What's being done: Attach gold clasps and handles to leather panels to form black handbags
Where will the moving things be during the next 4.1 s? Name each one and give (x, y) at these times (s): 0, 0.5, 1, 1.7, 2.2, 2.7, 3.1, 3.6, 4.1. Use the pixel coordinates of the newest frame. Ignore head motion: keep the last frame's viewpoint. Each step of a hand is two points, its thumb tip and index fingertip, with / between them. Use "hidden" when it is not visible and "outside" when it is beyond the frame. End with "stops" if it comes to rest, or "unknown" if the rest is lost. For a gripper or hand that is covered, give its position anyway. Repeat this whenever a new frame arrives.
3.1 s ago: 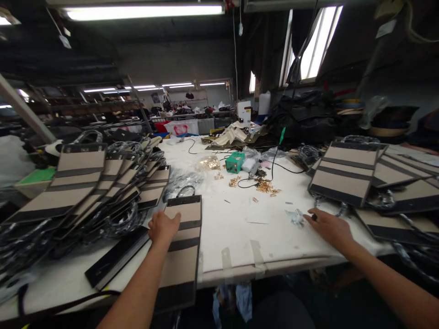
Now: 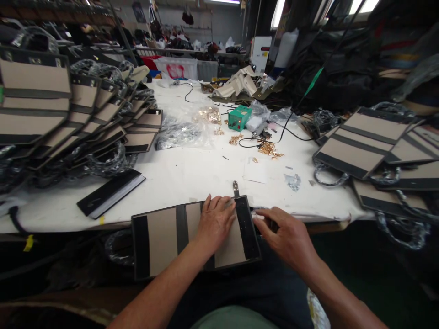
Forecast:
tape-wrapped hand tool: (271, 224) (278, 224) (284, 224) hidden hidden hidden hidden hidden (262, 193)
small silver backing plate: hidden hidden hidden hidden (274, 170) (236, 199) (237, 201) (239, 203) (239, 203)
right hand: (255, 220)/(254, 215) (245, 212)/(242, 200) (245, 213)/(239, 199) (291, 167)/(289, 166) (276, 172)/(275, 173) (241, 201)/(236, 204) (241, 200)/(237, 201) (240, 193)/(241, 196) (267, 170)/(268, 182)

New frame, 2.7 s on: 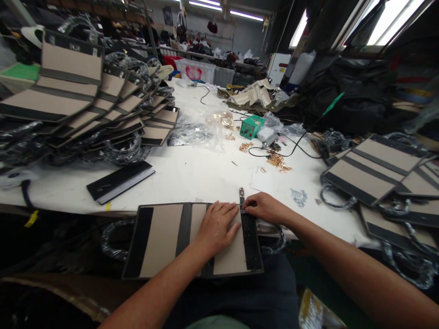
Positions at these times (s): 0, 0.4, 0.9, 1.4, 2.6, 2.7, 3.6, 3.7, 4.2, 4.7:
tape-wrapped hand tool: hidden hidden hidden (273, 205) (258, 207) (262, 202) (249, 203) (250, 206) (283, 194) hidden
left hand: (238, 224)/(242, 208) (239, 222)/(242, 208) (241, 214)/(243, 211) (241, 213)/(244, 211) (243, 208)/(232, 211) stops
right hand: (248, 209)/(243, 212) (248, 209)/(244, 209) (249, 201)/(249, 204) (281, 183)/(280, 195) (263, 185)/(265, 201) (267, 183)/(268, 199) (253, 188)/(257, 205) (253, 188)/(257, 205) (273, 192)/(276, 198) (298, 199)/(299, 201)

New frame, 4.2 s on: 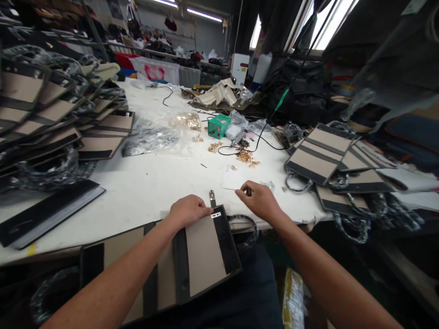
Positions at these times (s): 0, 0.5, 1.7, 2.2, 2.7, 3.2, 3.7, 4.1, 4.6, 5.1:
small silver backing plate: hidden (264, 191) (222, 239) stops
left hand: (212, 210)/(202, 216) (212, 211)/(204, 215) (213, 213)/(203, 217) (213, 213)/(203, 217) (213, 213)/(204, 217) (212, 213)/(205, 213) (216, 289)/(221, 251) (212, 287)/(222, 245) (212, 289)/(223, 247) (212, 293)/(225, 247)
right hand: (239, 192)/(243, 197) (266, 192)/(267, 194) (222, 237)/(221, 237) (222, 236)/(223, 234) (224, 243)/(222, 235) (224, 243)/(221, 234) (225, 244)/(221, 234) (225, 242)/(221, 234) stops

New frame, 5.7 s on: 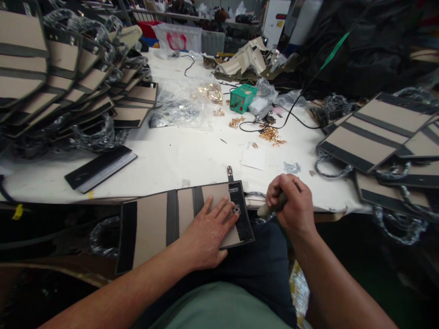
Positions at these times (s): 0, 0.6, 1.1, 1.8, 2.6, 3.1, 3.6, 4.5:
tape-wrapped hand tool: (272, 205) (258, 201) (262, 197) (266, 197) (239, 198) (237, 200) (230, 194) (243, 194)
right hand: (277, 178)/(273, 189) (279, 176)/(275, 191) (284, 173)/(280, 188) (289, 169)/(285, 185) (238, 181)/(238, 199) (237, 177)/(238, 196) (210, 189)/(221, 204) (238, 182)/(241, 200)

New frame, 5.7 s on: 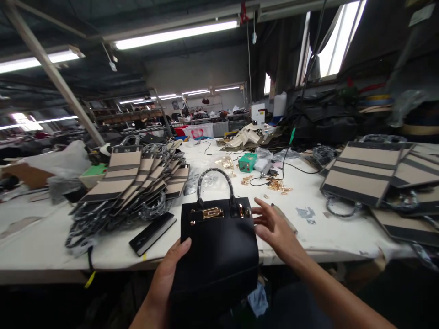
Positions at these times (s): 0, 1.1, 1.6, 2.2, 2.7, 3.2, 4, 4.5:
black and beige handbag panel with handles: (218, 256) (235, 262) (247, 269) (248, 273) (249, 274) (246, 263) (241, 259) (239, 259)
tape-wrapped hand tool: (285, 219) (285, 219) (285, 219) (285, 219) (287, 214) (266, 203) (235, 211) (234, 211)
left hand: (195, 239)/(200, 224) (207, 236)/(222, 232) (224, 239)/(226, 231) (233, 245)/(234, 239) (239, 247)/(237, 238) (233, 235)/(221, 216) (233, 233)/(232, 232) (232, 232)/(231, 232)
right hand: (256, 220)/(255, 199) (249, 218)/(244, 216) (256, 223)/(255, 221) (258, 229)/(261, 233) (284, 219)/(286, 210) (270, 209)/(275, 204) (231, 193)/(233, 194) (230, 197)/(232, 195)

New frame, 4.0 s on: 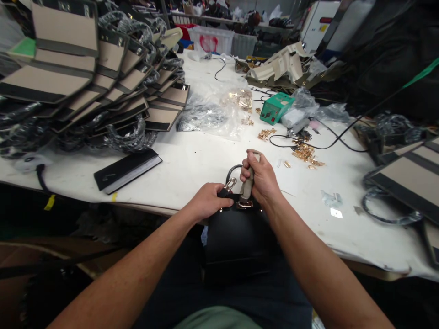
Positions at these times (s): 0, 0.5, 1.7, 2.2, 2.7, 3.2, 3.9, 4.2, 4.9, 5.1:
black and beige handbag panel with handles: (237, 238) (234, 236) (231, 236) (231, 235) (233, 236) (233, 236) (247, 266) (256, 277) outside hidden
tape-wrapped hand tool: (248, 180) (245, 179) (238, 180) (237, 180) (235, 180) (236, 181) (296, 241) (348, 284) hidden hidden
left hand: (233, 203)/(232, 200) (232, 201)/(231, 199) (231, 200)/(230, 196) (231, 200)/(229, 196) (229, 200)/(231, 193) (231, 199)/(231, 191) (240, 220)/(234, 206) (248, 232)/(238, 213) unknown
right hand: (250, 151)/(251, 152) (246, 156)/(246, 152) (233, 158)/(237, 154) (233, 159)/(237, 155) (230, 161)/(232, 157) (232, 159)/(233, 156) (278, 234)/(275, 219) (314, 262)/(309, 248) outside unknown

